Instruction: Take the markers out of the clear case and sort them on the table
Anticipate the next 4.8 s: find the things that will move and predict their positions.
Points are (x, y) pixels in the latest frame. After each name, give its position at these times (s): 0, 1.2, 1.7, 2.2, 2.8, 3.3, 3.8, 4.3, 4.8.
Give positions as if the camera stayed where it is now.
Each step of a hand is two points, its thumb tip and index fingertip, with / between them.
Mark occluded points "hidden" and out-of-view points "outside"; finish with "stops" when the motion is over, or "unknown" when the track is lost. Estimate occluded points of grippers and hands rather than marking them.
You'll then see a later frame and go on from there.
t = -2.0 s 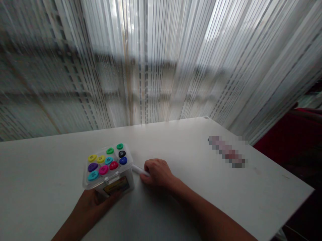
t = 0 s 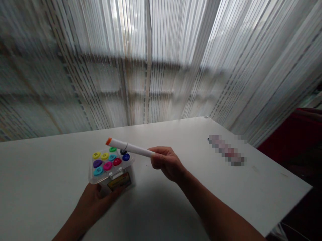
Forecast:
clear plastic marker case: (112, 169) (114, 175) (117, 165) (115, 172) (114, 175) (116, 175) (118, 170) (116, 169) (110, 170)
white marker with orange ends: (134, 149) (75, 165) (89, 128) (75, 166) (75, 157) (56, 165) hidden (176, 117) (154, 144)
white marker with black ends: (124, 152) hidden hidden hidden hidden hidden hidden (156, 146) (145, 164)
white marker with red ends: (117, 161) hidden hidden hidden hidden hidden (111, 151) (157, 140) (145, 155)
white marker with yellow ends: (104, 157) hidden (114, 146) hidden hidden hidden (111, 148) (111, 150) (104, 150)
white marker with light blue ends: (112, 157) hidden (121, 147) hidden hidden hidden (117, 151) (117, 153) (108, 154)
white marker with pink ends: (108, 166) hidden (120, 154) hidden hidden (109, 157) (111, 157) (111, 158) (103, 162)
white marker with green ends: (113, 149) hidden hidden hidden hidden hidden (119, 146) (117, 146) (112, 146)
left hand: (125, 182)/(122, 175) (123, 181)/(117, 172) (121, 180)/(112, 162) (120, 178)/(109, 161) (122, 181)/(112, 168) (123, 182)/(114, 166) (124, 182)/(115, 166) (124, 181)/(114, 164) (122, 182)/(118, 171)
right hand: (152, 155)/(146, 157) (105, 165)/(107, 155) (117, 140)/(126, 141) (111, 164)/(112, 152) (104, 163)/(106, 153) (111, 163)/(106, 156) (120, 120)/(116, 121) (174, 129)/(173, 132) (160, 153)/(158, 153)

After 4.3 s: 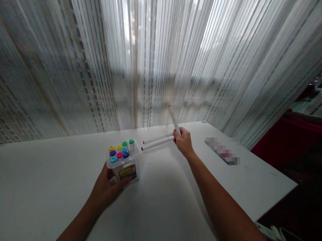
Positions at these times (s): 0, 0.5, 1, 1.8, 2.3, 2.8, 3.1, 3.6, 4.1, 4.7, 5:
white marker with orange ends: (175, 120) (155, 144) (151, 153) (145, 156) (150, 155) (150, 156) (160, 171) stops
white marker with black ends: (157, 144) (148, 161) (147, 166) (144, 165) (144, 160) (143, 160) (149, 171) stops
white marker with red ends: (158, 139) (147, 154) (146, 157) (143, 159) (145, 156) (146, 157) (150, 165) stops
white marker with yellow ends: (120, 148) (113, 148) (113, 148) (114, 147) (115, 147) (115, 146) (117, 146) hidden hidden (126, 131) (162, 114)
white marker with light blue ends: (124, 150) (117, 151) (116, 151) (118, 151) (119, 150) (119, 149) (121, 148) hidden hidden (131, 137) (161, 123)
white marker with pink ends: (120, 155) (112, 157) (111, 158) (113, 157) (114, 156) (115, 155) (117, 154) hidden hidden (120, 155) (124, 154)
left hand: (131, 173)/(122, 160) (129, 175)/(124, 167) (129, 176)/(127, 172) (132, 174)/(130, 165) unknown
right hand: (173, 131)/(172, 133) (161, 153)/(159, 153) (158, 160)/(158, 159) (147, 174)/(145, 160) (146, 168)/(152, 158) (145, 168)/(153, 159) (141, 143)/(142, 138) (111, 158)/(108, 153) (117, 151)/(112, 152) (134, 105)/(133, 110) (175, 108)/(175, 109)

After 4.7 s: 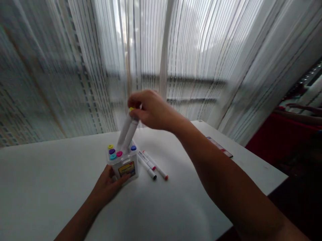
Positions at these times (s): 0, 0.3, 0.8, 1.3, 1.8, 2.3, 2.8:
white marker with yellow ends: (125, 129) (159, 112) (152, 147) (150, 151) hidden hidden hidden
white marker with light blue ends: (130, 135) (158, 121) (151, 151) (152, 156) hidden hidden hidden
white marker with green ends: hidden (119, 144) (117, 151) (115, 151) (115, 151) hidden hidden
right hand: (132, 104)/(131, 109) (171, 107)/(171, 108) (163, 150)/(163, 150) (158, 158)/(159, 158) (131, 150)/(131, 146) (112, 154)/(114, 153) (118, 150)/(115, 148)

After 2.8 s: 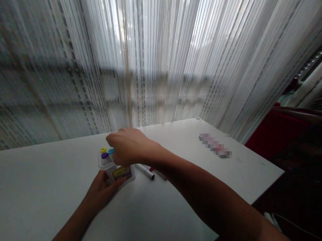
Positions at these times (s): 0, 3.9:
right hand: (112, 154)/(108, 151) (153, 146)/(156, 146)

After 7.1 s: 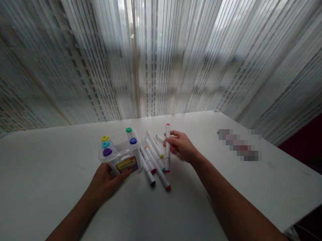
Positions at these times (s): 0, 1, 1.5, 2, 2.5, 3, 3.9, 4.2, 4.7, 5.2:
white marker with orange ends: (157, 168) (157, 168) (157, 168) (157, 168) (157, 168) (157, 168) (159, 167) (152, 150) (146, 143) (153, 142)
white marker with black ends: (147, 169) (147, 169) (147, 169) (147, 169) (147, 169) (147, 169) (147, 169) (147, 169) (143, 161) (149, 146)
white marker with red ends: (147, 159) (147, 159) (147, 159) (147, 159) (147, 159) (147, 159) (147, 159) (147, 159) (145, 153) (151, 141)
white marker with yellow ends: (155, 145) (155, 145) (155, 145) (155, 145) (155, 145) (151, 140) (151, 136) (151, 135) (149, 134) (154, 133)
white marker with light blue ends: (155, 155) (155, 155) (155, 155) (155, 155) (155, 155) (155, 154) (152, 142) (152, 142) (148, 137) (154, 137)
white marker with pink ends: (168, 148) (169, 155) (175, 156) (174, 159) (172, 162) (157, 140) (158, 137) (158, 137) (170, 147) (161, 134)
white marker with green ends: (161, 140) (161, 140) (161, 140) (166, 141) (170, 150) (158, 137) (160, 135) (159, 135) (169, 142) (163, 133)
left hand: (134, 168)/(130, 160) (133, 167)/(129, 159) (133, 167)/(128, 160) (133, 167)/(129, 159) (132, 167)/(129, 158) (130, 166)/(124, 154) stops
right hand: (164, 138)/(166, 138) (162, 133)/(168, 143) (166, 143)/(165, 142) (167, 141)/(169, 140) (170, 155)/(173, 150) (158, 145)/(160, 140) (153, 154)/(156, 149) (151, 153)/(155, 146) (142, 162)/(145, 144) (153, 149)/(161, 139)

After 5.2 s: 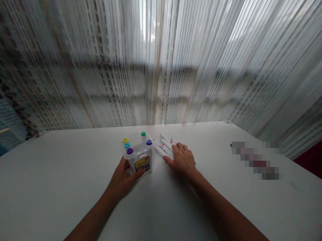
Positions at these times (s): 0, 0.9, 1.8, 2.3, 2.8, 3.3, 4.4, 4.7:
white marker with orange ends: (166, 149) (165, 151) (169, 154) (171, 155) stops
white marker with black ends: (162, 153) (164, 161) hidden hidden hidden hidden (162, 158) (164, 160)
white marker with red ends: (163, 149) (165, 156) hidden hidden hidden hidden hidden (163, 152)
white marker with light blue ends: (167, 145) (165, 145) (169, 149) (172, 151) stops
white marker with pink ends: (173, 143) hidden (183, 156) stops
white marker with green ends: (175, 141) (172, 141) (183, 151) stops
left hand: (146, 167)/(138, 157) (146, 171)/(140, 158) (147, 172)/(142, 154) (148, 173)/(144, 159) stops
right hand: (165, 156)/(172, 148) (168, 154)/(166, 148) (162, 162)/(155, 144) (156, 167)/(151, 156) (156, 167)/(151, 156) (155, 168)/(151, 156) (165, 164)/(160, 157) (170, 165)/(166, 161)

